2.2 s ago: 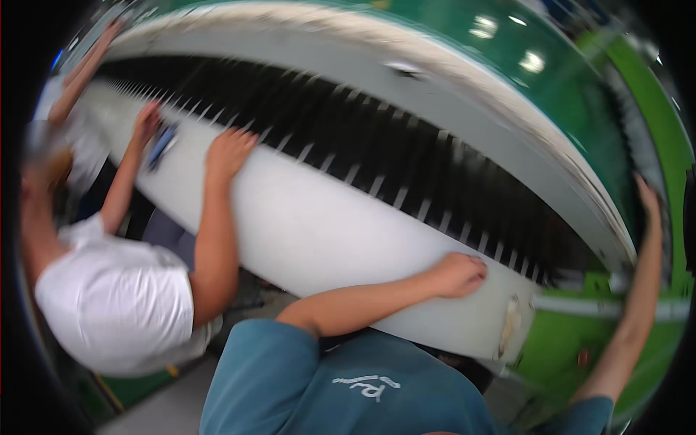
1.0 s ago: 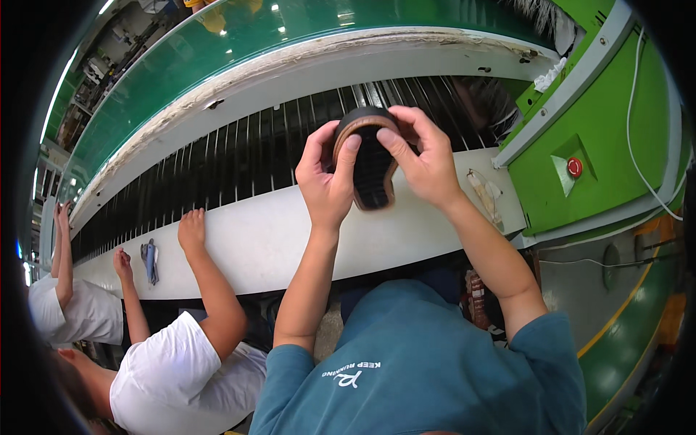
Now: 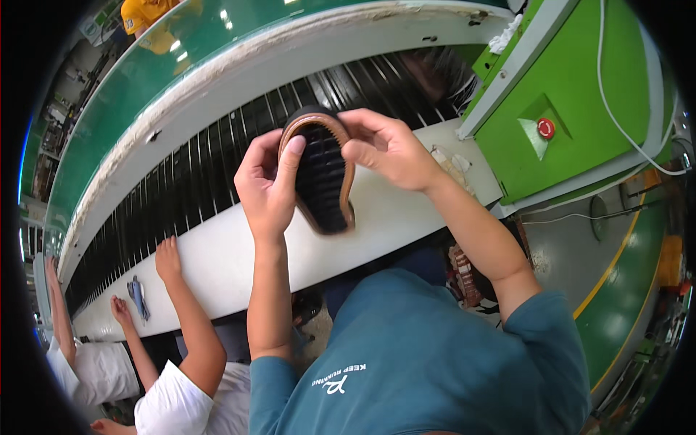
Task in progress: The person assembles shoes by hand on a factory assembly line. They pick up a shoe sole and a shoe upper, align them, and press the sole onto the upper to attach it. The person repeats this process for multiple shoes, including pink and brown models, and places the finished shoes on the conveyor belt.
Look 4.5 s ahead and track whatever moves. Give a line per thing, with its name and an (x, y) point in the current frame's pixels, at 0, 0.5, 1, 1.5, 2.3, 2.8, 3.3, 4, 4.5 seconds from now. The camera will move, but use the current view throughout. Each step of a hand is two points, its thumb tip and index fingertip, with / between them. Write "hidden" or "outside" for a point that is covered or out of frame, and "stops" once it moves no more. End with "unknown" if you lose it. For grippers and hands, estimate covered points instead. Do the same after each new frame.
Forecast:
black shoe sole with brown rim: (321, 174) (319, 202) (318, 202) (320, 210) stops
pink lace-up shoe upper on green last: hidden hidden (384, 100) (328, 121) (280, 14) (272, 29) (277, 18) outside (361, 34)
left hand: (298, 139)/(291, 134) (288, 167)/(283, 165) (297, 165)/(283, 157) (293, 76)/(271, 41) outside outside outside outside (271, 102)/(259, 84)
right hand: (341, 150)/(328, 128) (416, 88)/(416, 65) (400, 94)/(395, 99) (398, 163)/(361, 114) (338, 57)/(326, 8) (299, 79)/(330, 2) (294, 113)/outside (292, 93)/(339, 6) (377, 121)/(355, 45)

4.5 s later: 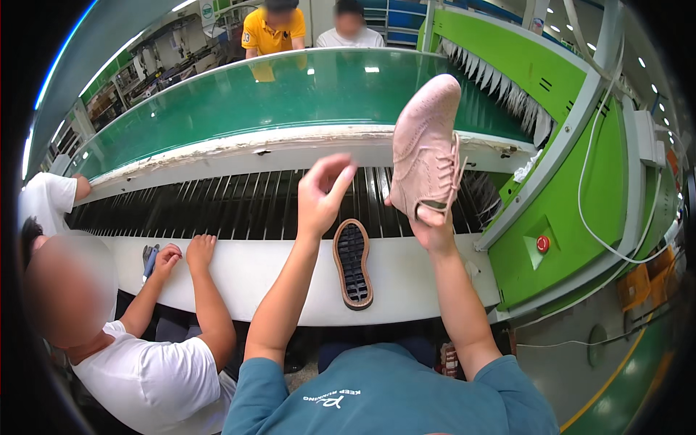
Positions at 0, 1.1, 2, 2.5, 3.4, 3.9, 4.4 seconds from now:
black shoe sole with brown rim: (352, 265) (358, 246) (361, 222) (358, 220) (361, 219) (364, 214) (364, 214)
pink lace-up shoe upper on green last: (425, 150) (424, 243) (386, 266) (380, 263) stops
left hand: (352, 174)/(347, 158) (354, 214)/(346, 197) (376, 229)/(369, 197) (331, 205)/(366, 194) (393, 243)/(374, 200) (389, 238)/(371, 198) (389, 238)/(371, 201)
right hand: (419, 210)/(419, 156) (402, 294)/(426, 256) (376, 314)/(396, 274) (370, 313)/(390, 272) (380, 322)/(399, 278) (375, 323)/(393, 278) (373, 322)/(393, 277)

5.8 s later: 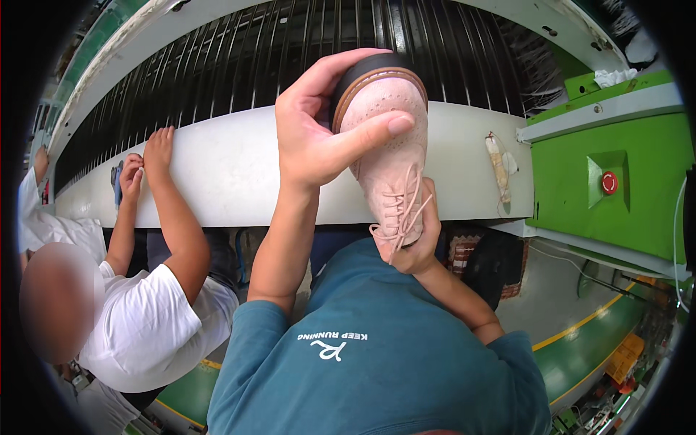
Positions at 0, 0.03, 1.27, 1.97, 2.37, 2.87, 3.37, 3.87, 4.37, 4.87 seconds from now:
black shoe sole with brown rim: (362, 75) (362, 75) (403, 94) (412, 102) (406, 106) (397, 98) (377, 158) (377, 172) (376, 164) (361, 154)
pink lace-up shoe upper on green last: (388, 161) (389, 162) (453, 156) (464, 136) (455, 141) (450, 134) (388, 204) (382, 214) (380, 202) (386, 189)
left hand: (407, 121)/(380, 55) (407, 123)/(380, 55) (447, 144)/(415, 63) (406, 138)/(394, 93) (401, 137)/(392, 102) (387, 131)/(384, 113) (354, 220)/(342, 155) (361, 233)/(356, 164) (355, 219)/(360, 157) (368, 269)/(349, 107)
right hand: (374, 232)/(406, 168) (374, 232)/(406, 169) (432, 233)/(456, 169) (469, 216)/(465, 153) (461, 210)/(458, 150) (443, 207)/(452, 164) (426, 223)/(433, 176) (429, 224)/(404, 186) (431, 217)/(399, 175) (409, 209)/(389, 155)

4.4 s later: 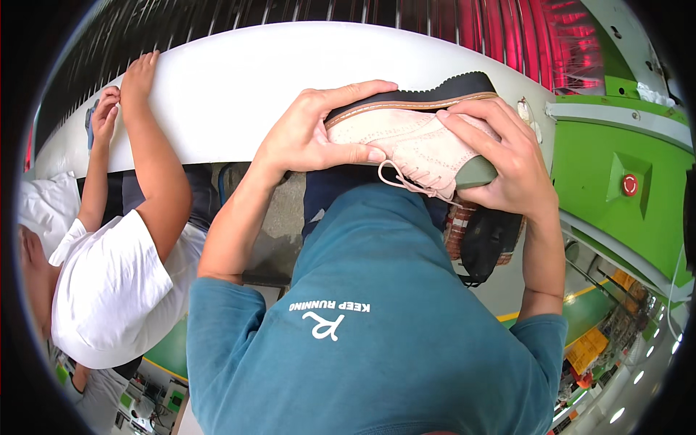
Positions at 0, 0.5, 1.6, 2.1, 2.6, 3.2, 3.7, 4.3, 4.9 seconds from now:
black shoe sole with brown rim: (413, 100) (424, 80) (435, 48) (435, 54) (453, 55) (455, 61) (463, 67) (498, 121) (504, 100)
pink lace-up shoe upper on green last: (411, 145) (448, 130) (363, 57) (369, 63) (374, 73) (383, 83) (397, 93) (438, 145) (434, 116)
left hand: (377, 160)/(391, 89) (419, 228)/(423, 19) (384, 61)/(354, 10) (397, 80)/(365, 15) (387, 108)/(356, 29) (398, 134)/(368, 40) (410, 149)/(379, 48) (434, 197)/(429, 75) (440, 167)/(421, 67)
right hand: (464, 171)/(445, 117) (468, 160)/(463, 90) outside outside (492, 29)/outside (497, 53)/(421, 9) (508, 68)/(432, 16) (531, 152)/(467, 56) (494, 95)/(479, 60)

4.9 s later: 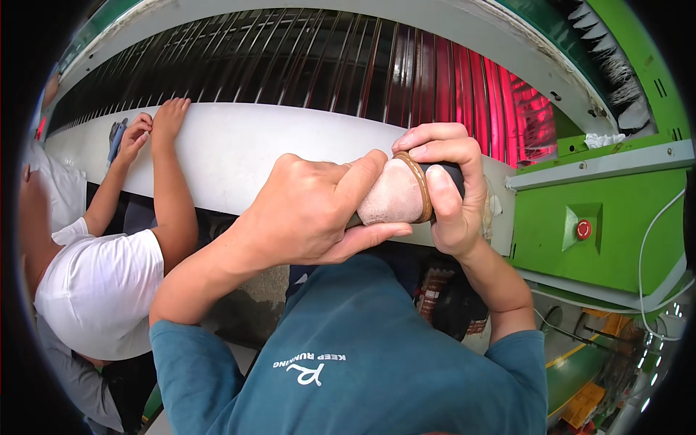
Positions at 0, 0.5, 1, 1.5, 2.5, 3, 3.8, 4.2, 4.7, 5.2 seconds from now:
black shoe sole with brown rim: (437, 179) (425, 162) (439, 177) (396, 209) (370, 241) (375, 227) (393, 227) (399, 221) (414, 212) (367, 199)
pink lace-up shoe upper on green last: (389, 194) (380, 178) (388, 193) (361, 210) (371, 204) (373, 196) (394, 195) (396, 195) (397, 188) (382, 164)
left hand: (395, 230)/(383, 161) (392, 210)/(377, 149) (393, 225)/(380, 157) (334, 261)/(345, 217) (337, 251)/(362, 182) (369, 228)/(365, 163) (379, 224)/(399, 162) (374, 228)/(398, 164) (378, 223)/(387, 147) (342, 198)/(313, 124)
right hand: (430, 177)/(419, 154) (420, 150)/(403, 136) (420, 168)/(406, 158) (338, 273)/(341, 267) (387, 246)/(409, 183) (382, 223)/(408, 177) (400, 235)/(415, 183) (409, 213)/(420, 185) (483, 192)/(457, 160) (404, 226)/(442, 142)

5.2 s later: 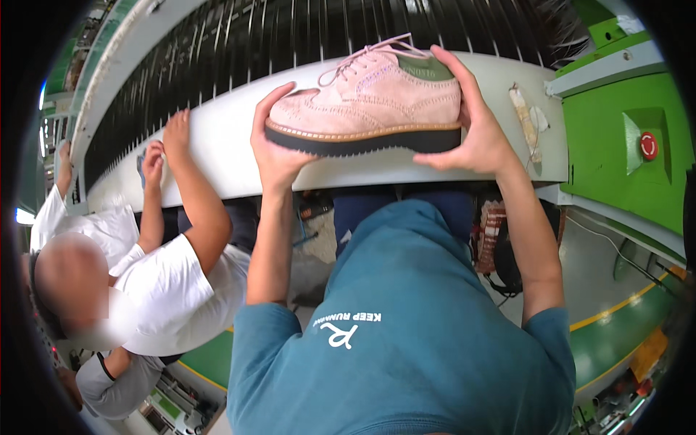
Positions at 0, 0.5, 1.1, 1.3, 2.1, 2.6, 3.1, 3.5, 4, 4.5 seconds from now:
black shoe sole with brown rim: (364, 141) (385, 142) (389, 144) (393, 150) (373, 167) (343, 163) (315, 52) (317, 47) (322, 108) (326, 92)
pink lace-up shoe upper on green last: (370, 98) (387, 105) (390, 109) (397, 114) (373, 128) (369, 127) (374, 117) (373, 111) (363, 95) (321, 141)
left hand: (336, 149)/(285, 85) (378, 159)/(346, 90) (376, 147)/(347, 93) (377, 155)/(344, 101) (241, 134)/(303, 104) (191, 93)/(291, 65) (348, 69)/(327, 20) (357, 59)/(345, 24) (335, 44)/(329, 23) (240, 58)/(284, 60)
right hand: (420, 161)/(435, 51) (408, 152)/(424, 56) (403, 150)/(424, 60) (417, 163)/(421, 64) (423, 133)/(426, 75) (430, 151)/(431, 96) (398, 173)/(431, 125) (396, 168)/(427, 125) (391, 151)/(411, 104) (343, 151)/(355, 118)

